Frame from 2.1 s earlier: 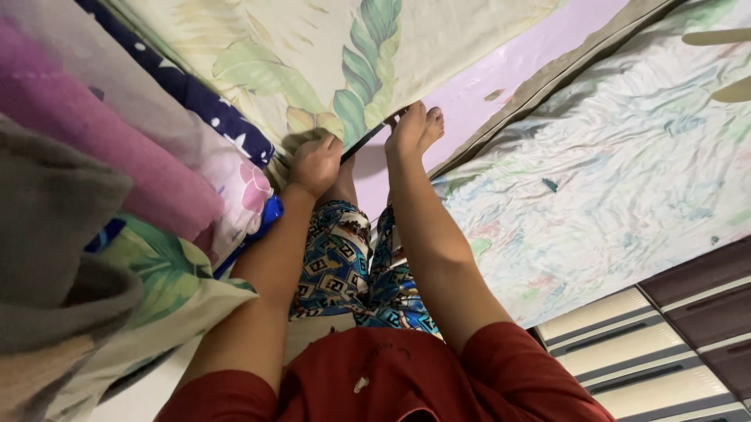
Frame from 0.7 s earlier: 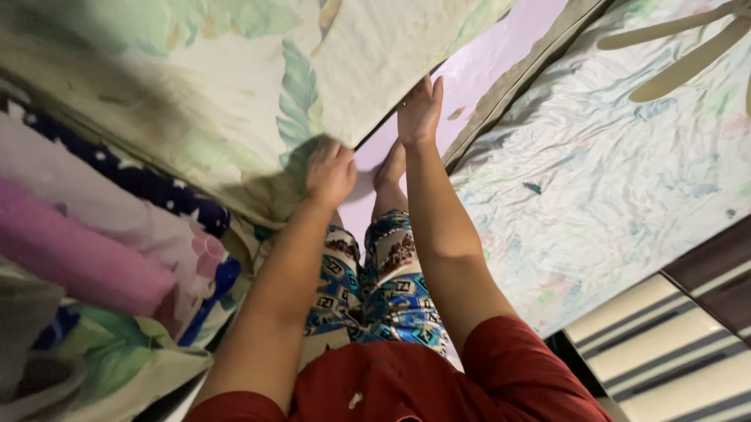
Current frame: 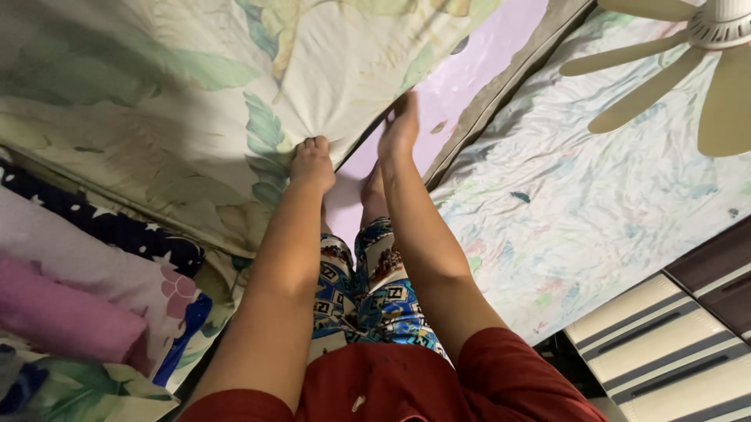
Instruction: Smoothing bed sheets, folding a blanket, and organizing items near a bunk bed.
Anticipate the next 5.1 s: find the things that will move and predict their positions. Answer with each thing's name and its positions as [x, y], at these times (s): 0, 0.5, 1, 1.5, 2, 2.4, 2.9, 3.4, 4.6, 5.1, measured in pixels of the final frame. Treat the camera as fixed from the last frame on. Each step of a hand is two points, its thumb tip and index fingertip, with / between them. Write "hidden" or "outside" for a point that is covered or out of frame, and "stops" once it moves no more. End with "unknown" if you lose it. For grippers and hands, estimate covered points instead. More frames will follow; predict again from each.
green leaf-print bed sheet: [223, 94] [231, 92] [226, 64] outside outside outside outside outside outside outside
left hand: [326, 165]/[322, 145] [326, 164]/[320, 143] [388, 177]/[382, 155] [464, 94]/[466, 55] [471, 30]/outside [494, 20]/outside outside outside outside outside
right hand: [415, 93]/[400, 83] [446, 45]/[423, 31] [464, 60]/[450, 53] [517, 34]/[504, 31] outside outside outside outside outside outside

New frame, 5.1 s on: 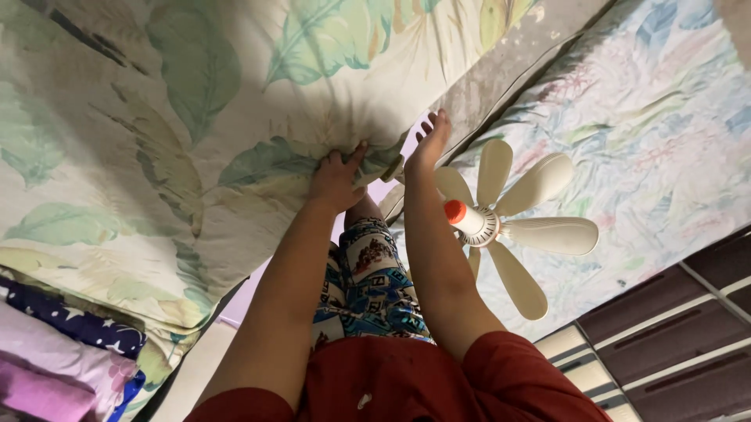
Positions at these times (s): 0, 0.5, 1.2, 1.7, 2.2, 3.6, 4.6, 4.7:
green leaf-print bed sheet: [176, 117] [189, 123] [198, 120] [169, 98] outside stops
left hand: [361, 191]/[362, 140] [370, 138]/[364, 91] [374, 154]/[369, 98] [346, 239]/[343, 218] [125, 370]/[89, 365] outside outside outside
right hand: [442, 114]/[435, 106] outside [487, 21]/outside [337, 221]/[334, 203] [227, 327]/[209, 302] [97, 396]/[87, 347] outside outside

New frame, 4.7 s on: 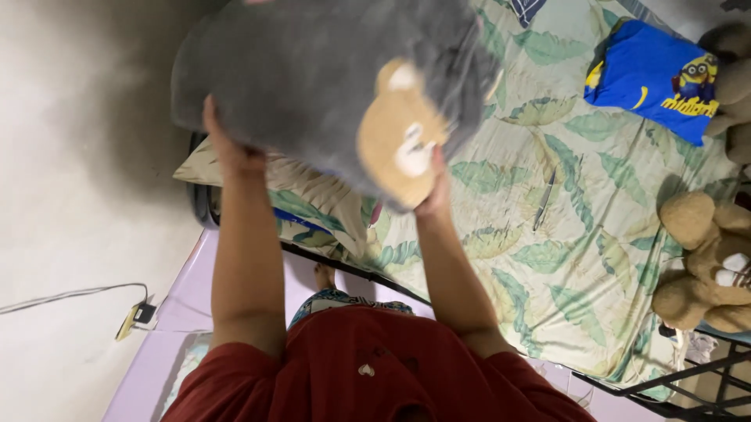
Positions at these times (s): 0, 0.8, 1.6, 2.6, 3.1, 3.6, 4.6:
gray fleece blanket with bear print: [334, 88] [336, 87] [340, 102] [342, 87] [376, 166] stops
left hand: [209, 101]/[234, 89] [322, 99]/[285, 55] [305, 112]/[272, 74] [326, 146]/[298, 112] [472, 258]/[474, 223] [530, 369]/[552, 345] outside
right hand: [439, 148]/[419, 135] [367, 120]/[390, 93] [324, 44]/[347, 10] [381, 187]/[405, 159] [497, 298]/[537, 297] [536, 401]/[574, 420] outside

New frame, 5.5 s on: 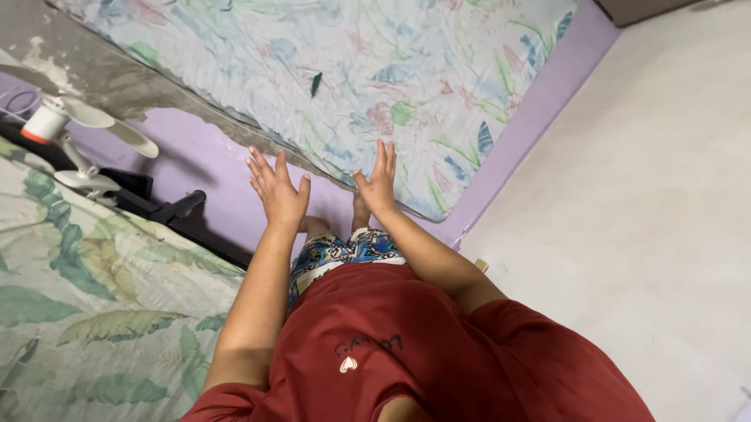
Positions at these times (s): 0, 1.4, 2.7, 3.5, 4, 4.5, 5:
green leaf-print bed sheet: [88, 316] [88, 316] [88, 316] [133, 341] [176, 318] [199, 321] [192, 323]
left hand: [307, 178]/[281, 151] [131, 247]/[79, 245] [106, 324]/[84, 346] [233, 314]/[228, 326] [270, 319]/[262, 321] [269, 317]/[269, 314] [280, 322]/[273, 326]
right hand: [356, 172]/[382, 140] [176, 206]/[157, 159] [73, 272]/[16, 257] [184, 290]/[176, 291] [215, 294]/[207, 298] [213, 297]/[210, 301] [236, 311]/[225, 313]

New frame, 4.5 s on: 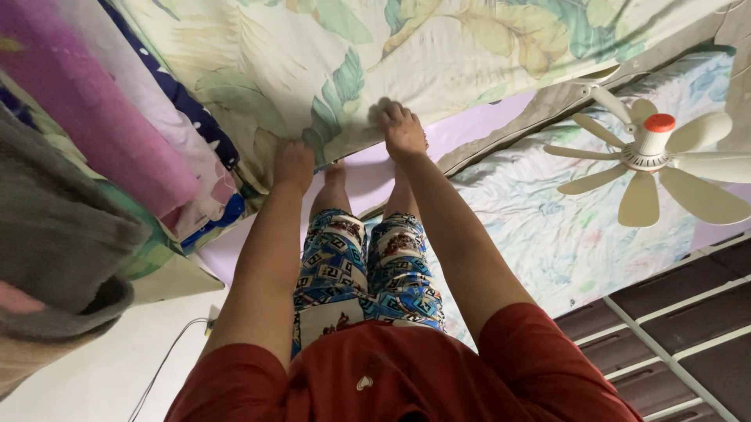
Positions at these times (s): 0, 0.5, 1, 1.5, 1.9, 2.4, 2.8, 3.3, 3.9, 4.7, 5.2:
green leaf-print bed sheet: [352, 59] [361, 60] [355, 54] [389, 15] outside outside outside outside outside outside outside
left hand: [306, 158]/[306, 155] [297, 179]/[291, 160] [293, 184]/[294, 186] [362, 168]/[360, 148] [446, 156]/[451, 132] [491, 148]/[489, 125] [493, 129]/[493, 110] [525, 107]/[538, 73] [576, 91]/[593, 56] [594, 91]/[605, 60] [589, 91]/[584, 71]
right hand: [385, 126]/[380, 114] [362, 164]/[362, 140] [358, 161]/[352, 153] [450, 124]/[456, 107] [511, 86]/[517, 76] [533, 71]/[528, 72] [530, 90]/[525, 93] [604, 52]/[616, 59] [619, 47]/[615, 54] [701, 10]/[689, 26] [712, 11]/outside

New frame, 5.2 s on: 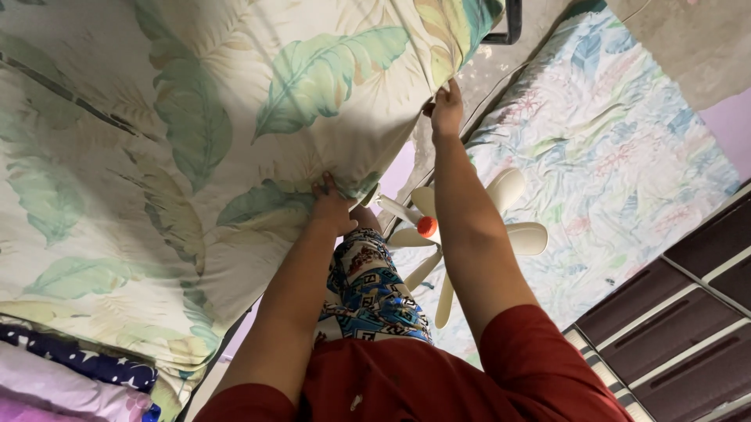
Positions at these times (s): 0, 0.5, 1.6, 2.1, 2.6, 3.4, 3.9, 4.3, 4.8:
green leaf-print bed sheet: [176, 141] [173, 144] [179, 140] [173, 146] [210, 100] stops
left hand: [354, 224]/[354, 198] [352, 220]/[341, 203] [372, 169]/[375, 122] [373, 171]/[374, 124] [360, 230]/[355, 199] [463, 407]/[474, 392] outside/[614, 412] [617, 403]/[627, 389] [688, 283]/[692, 259]
right hand: [440, 91]/[443, 74] [447, 97]/[441, 91] [485, 39]/[482, 48] [477, 69]/[466, 70] [437, 172]/[445, 170] [503, 419]/[528, 401] outside/[615, 412] [638, 403]/[641, 386] outside

